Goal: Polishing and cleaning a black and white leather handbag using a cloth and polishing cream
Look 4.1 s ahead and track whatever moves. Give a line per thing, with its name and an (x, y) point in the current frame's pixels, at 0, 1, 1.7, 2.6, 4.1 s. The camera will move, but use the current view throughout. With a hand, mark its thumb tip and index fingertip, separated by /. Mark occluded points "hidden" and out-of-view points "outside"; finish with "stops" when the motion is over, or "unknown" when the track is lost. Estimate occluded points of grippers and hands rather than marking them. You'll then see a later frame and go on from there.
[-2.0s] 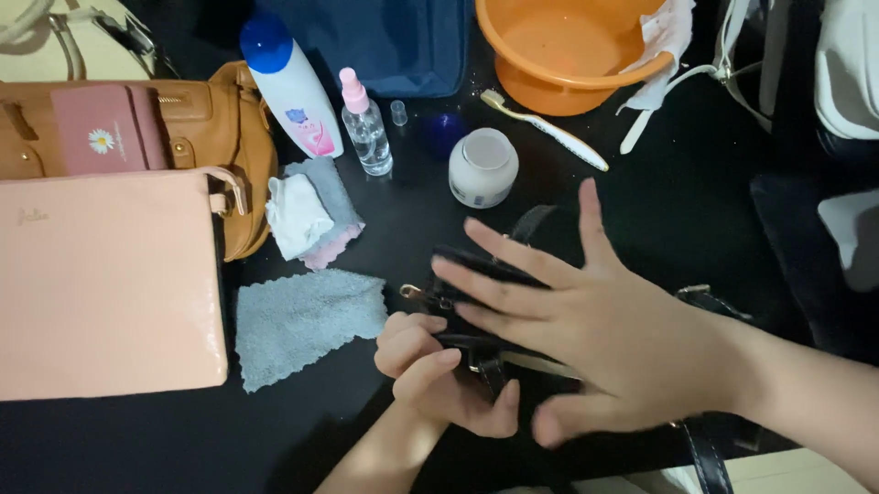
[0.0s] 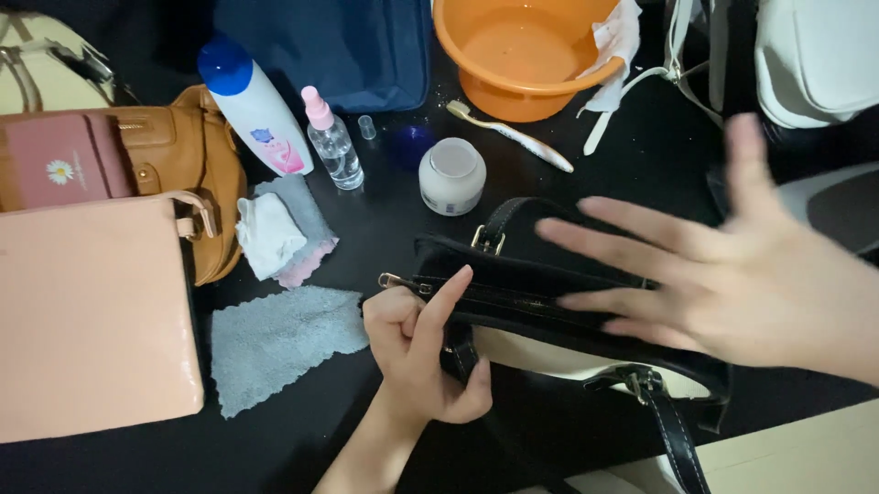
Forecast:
black and white leather handbag: (556, 329) (560, 327) (556, 322) (549, 318) (570, 315)
left hand: (481, 352)/(455, 273) (477, 354)/(434, 298) (480, 348)/(439, 293) (475, 343)/(443, 282) (479, 337)/(446, 282)
right hand: (628, 341)/(564, 275) (650, 340)/(594, 304) (588, 308)/(579, 281) (584, 367)/(529, 310) (682, 293)/(646, 270)

